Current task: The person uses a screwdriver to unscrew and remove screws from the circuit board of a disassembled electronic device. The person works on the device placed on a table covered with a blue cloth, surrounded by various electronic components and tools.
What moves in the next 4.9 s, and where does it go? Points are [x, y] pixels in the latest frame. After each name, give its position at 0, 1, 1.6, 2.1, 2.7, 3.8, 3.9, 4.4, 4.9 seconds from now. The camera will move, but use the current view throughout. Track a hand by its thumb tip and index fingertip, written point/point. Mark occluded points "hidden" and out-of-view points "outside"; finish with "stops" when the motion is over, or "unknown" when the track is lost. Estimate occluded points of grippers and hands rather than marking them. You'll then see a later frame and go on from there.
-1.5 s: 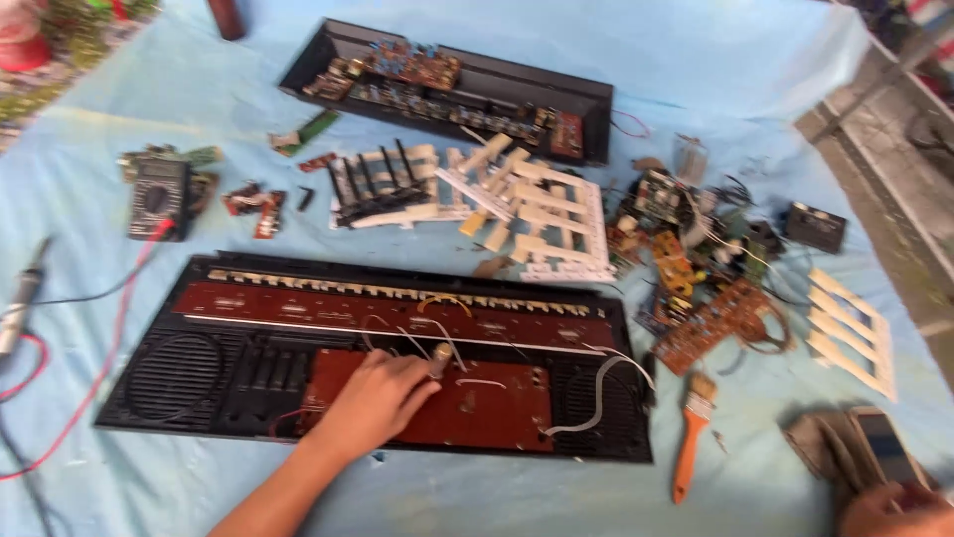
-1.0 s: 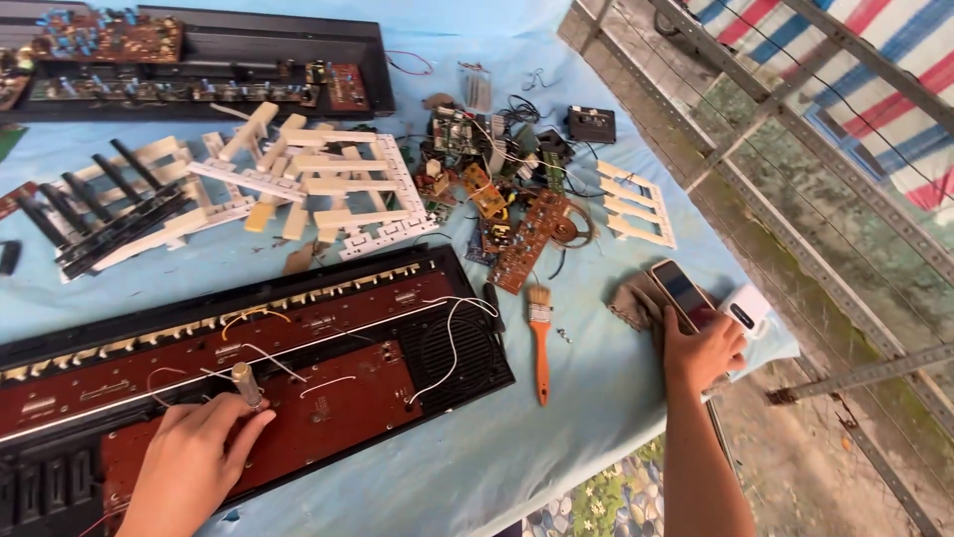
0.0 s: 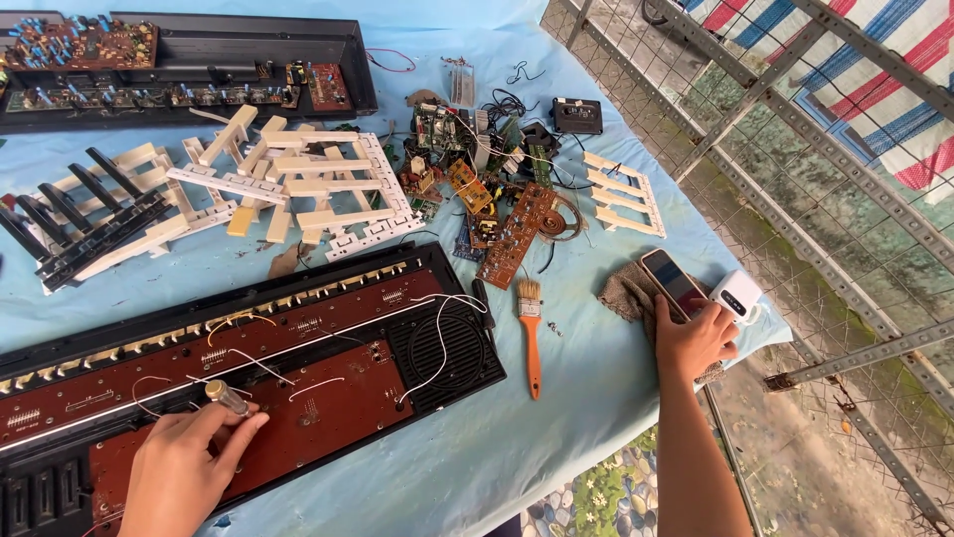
left hand: [259, 431]/[236, 427] [251, 426]/[239, 414] [251, 425]/[238, 412] [251, 425]/[239, 414] [253, 423]/[240, 416] [254, 426]/[242, 413] [254, 425]/[242, 414] [253, 425]/[243, 411] [254, 430]/[255, 408]
right hand: [660, 298]/[694, 312] [660, 298]/[690, 313] [659, 298]/[684, 307] [659, 298]/[686, 307] [658, 297]/[689, 305] [664, 297]/[683, 322] [664, 298]/[683, 325] [656, 297]/[689, 286] [658, 300]/[698, 305]

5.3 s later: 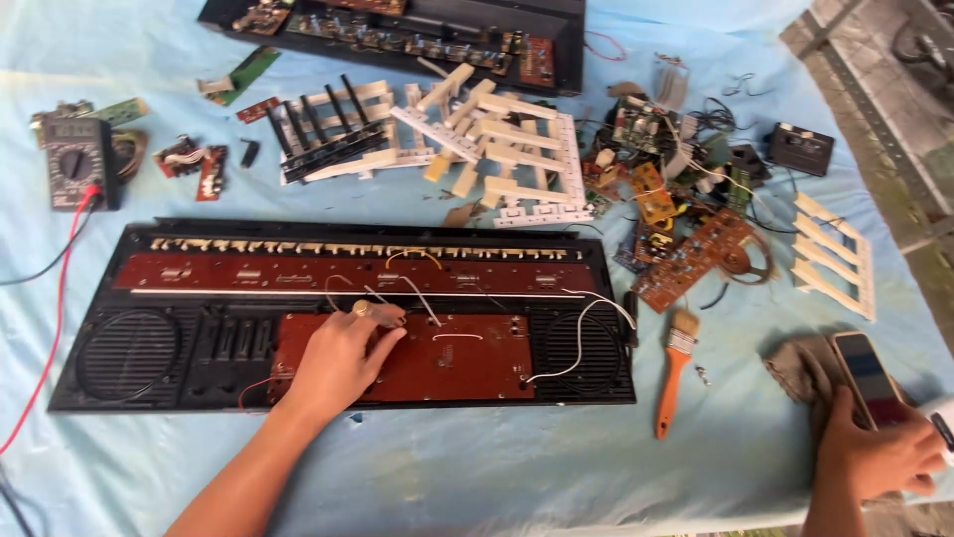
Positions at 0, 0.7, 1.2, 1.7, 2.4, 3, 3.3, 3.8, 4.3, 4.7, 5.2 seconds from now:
clear-handled tester screwdriver: [379, 313] [394, 325] [408, 313] [402, 318] [382, 330] [385, 331] [385, 331] [386, 332] [386, 332] [397, 335] [406, 333]
left hand: [398, 335]/[391, 328] [399, 343]/[390, 339] [408, 351]/[396, 345] [404, 348]/[393, 340] [397, 352]/[385, 340] [397, 352]/[384, 340] [397, 352]/[383, 340] [397, 353]/[383, 338] [397, 352]/[385, 341] [404, 353]/[391, 341] [397, 357]/[400, 338]
right hand: [843, 395]/[899, 418] [846, 394]/[900, 420] [846, 395]/[891, 422] [847, 395]/[892, 421] [833, 384]/[874, 424] [836, 384]/[875, 419] [836, 384]/[876, 417] [837, 383]/[875, 418] [837, 383]/[876, 417] [831, 357]/[879, 363] [402, 368]/[421, 298]

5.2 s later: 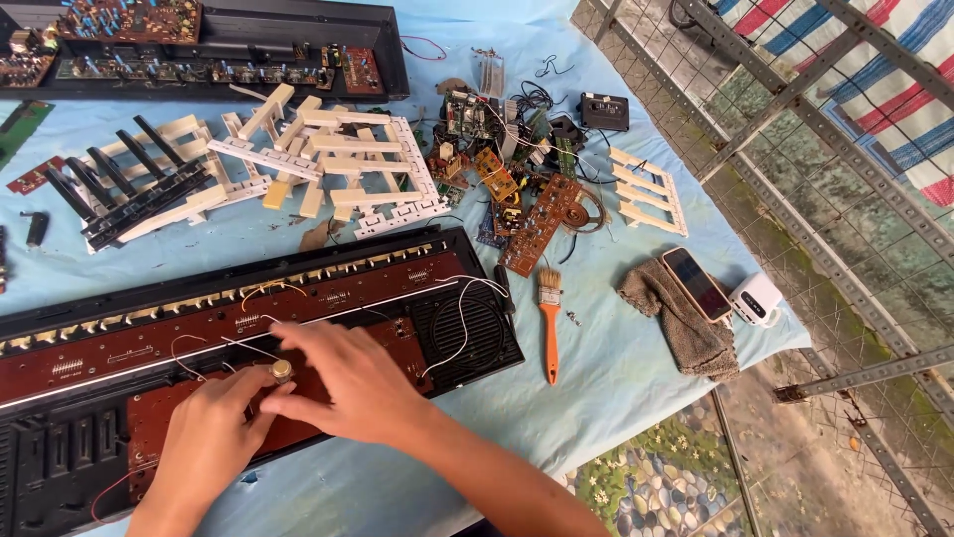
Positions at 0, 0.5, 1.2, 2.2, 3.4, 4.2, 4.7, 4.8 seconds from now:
clear-handled tester screwdriver: [282, 373] [338, 324] [297, 360] [274, 379] [275, 392] [333, 323] [317, 342] [308, 337]
left hand: [278, 401]/[276, 380] [255, 369]/[260, 370] [247, 397]/[265, 381] [277, 394]/[270, 389] [279, 399]/[266, 404] [243, 386]/[255, 383] [259, 396]/[273, 392] [258, 398]/[272, 394]
right hand: [267, 408]/[274, 332] [341, 331]/[348, 293] [298, 367]/[296, 326] [271, 387]/[252, 370] [261, 404]/[264, 389] [338, 333]/[358, 290] [311, 353]/[330, 320] [309, 347]/[317, 314]

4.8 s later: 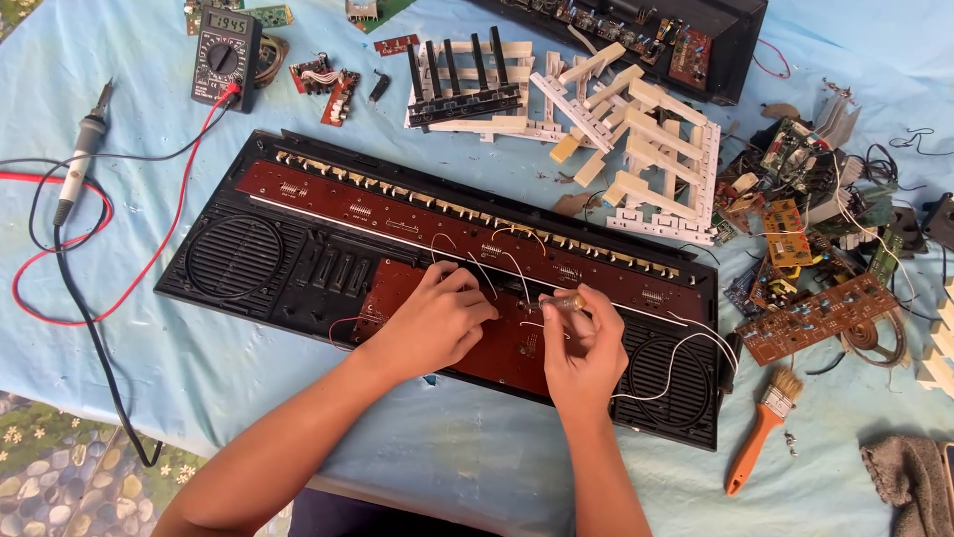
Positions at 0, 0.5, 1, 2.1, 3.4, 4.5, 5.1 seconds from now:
clear-handled tester screwdriver: [559, 303] [546, 298] [558, 310] [528, 312] [531, 340] [561, 340] [531, 354]
left hand: [474, 321]/[484, 324] [474, 319]/[484, 324] [474, 319]/[484, 324] [475, 319]/[478, 326] [504, 334]/[512, 332] [510, 352]/[529, 328] unknown
right hand: [551, 311]/[583, 289] [561, 303]/[569, 273] [558, 315]/[587, 291] [521, 314]/[542, 292] [517, 346]/[531, 327] [586, 353]/[581, 336] [568, 353]/[563, 341]

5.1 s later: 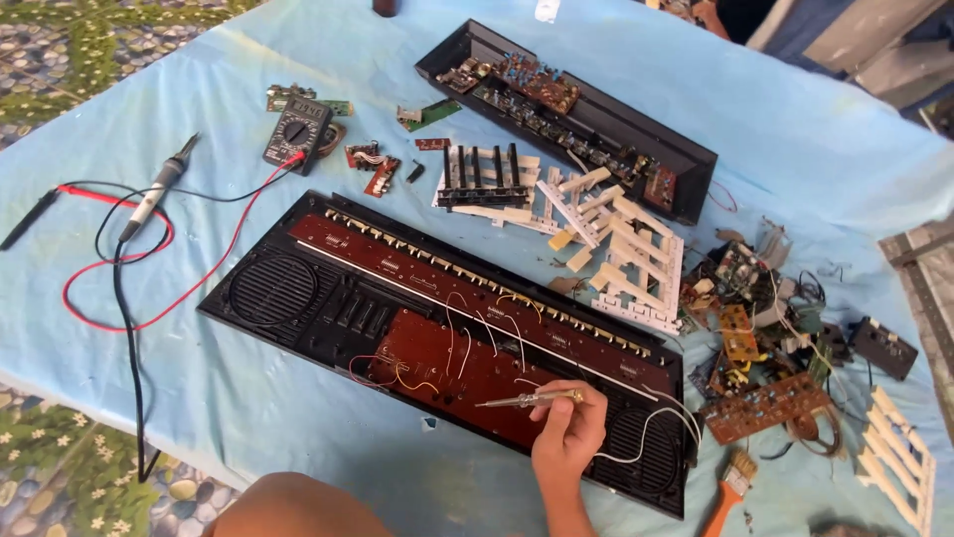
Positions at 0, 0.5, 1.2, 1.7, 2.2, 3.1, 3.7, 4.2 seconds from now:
clear-handled tester screwdriver: [534, 398] [585, 402] [624, 365] [615, 389] [540, 387] [556, 422] [511, 406] [524, 404]
right hand: [566, 399]/[560, 391] [577, 403]/[581, 387] [654, 378]/[673, 361] [638, 391]/[657, 384] [547, 391]/[550, 375] [549, 424]/[543, 397] [489, 388]/[493, 378] [506, 383]/[503, 377]

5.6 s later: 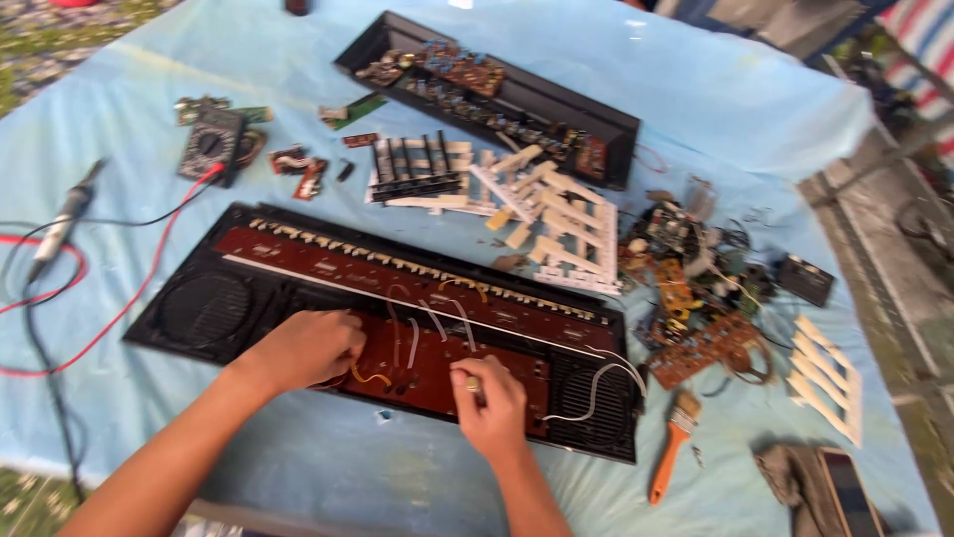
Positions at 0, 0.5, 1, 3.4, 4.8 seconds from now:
clear-handled tester screwdriver: [474, 386] [467, 388] [468, 386] [481, 380] [474, 323]
left hand: [344, 356]/[343, 365] [337, 360]/[332, 368] [320, 352]/[325, 360] unknown
right hand: [458, 374]/[454, 369] [455, 375]/[455, 373] [461, 371]/[462, 372] [469, 371]/[467, 367] [470, 333]/[481, 311]

